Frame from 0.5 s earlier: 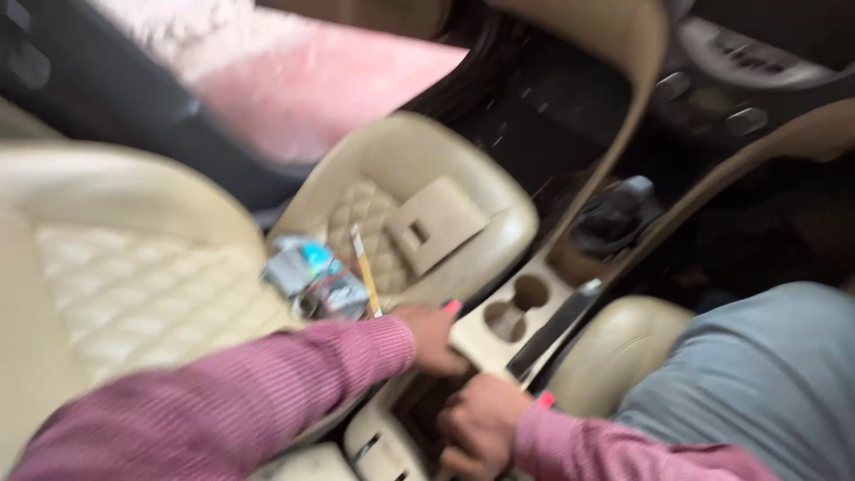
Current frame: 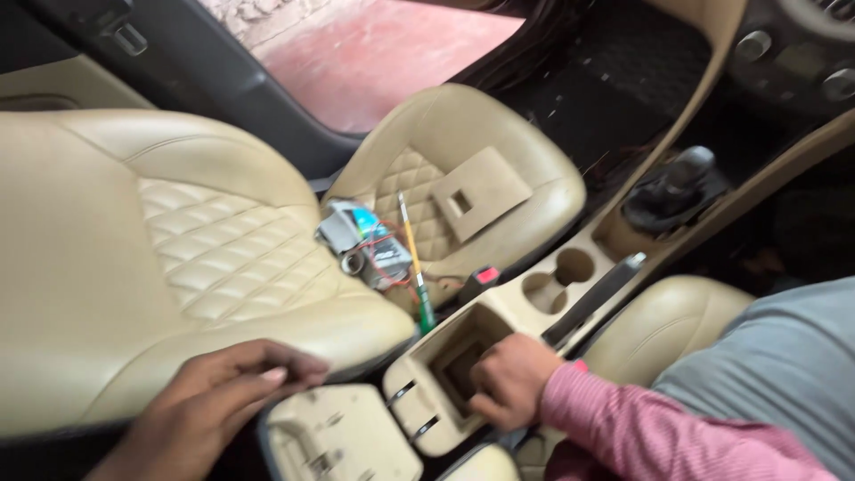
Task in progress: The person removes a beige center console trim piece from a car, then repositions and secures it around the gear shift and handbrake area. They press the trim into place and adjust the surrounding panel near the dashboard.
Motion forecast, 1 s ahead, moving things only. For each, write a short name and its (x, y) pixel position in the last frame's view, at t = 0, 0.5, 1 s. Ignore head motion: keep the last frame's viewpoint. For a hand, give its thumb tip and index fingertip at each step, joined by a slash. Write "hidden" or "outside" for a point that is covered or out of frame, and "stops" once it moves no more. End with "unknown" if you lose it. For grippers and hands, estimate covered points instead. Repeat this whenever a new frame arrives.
padded armrest lid with beige underside: (341, 436) (443, 434) (519, 366)
left hand: (279, 378)/(311, 377) (371, 381)/(382, 333) (516, 355)/(506, 340)
right hand: (478, 405)/(498, 396) (603, 329)/(586, 329) (739, 336)/(731, 349)

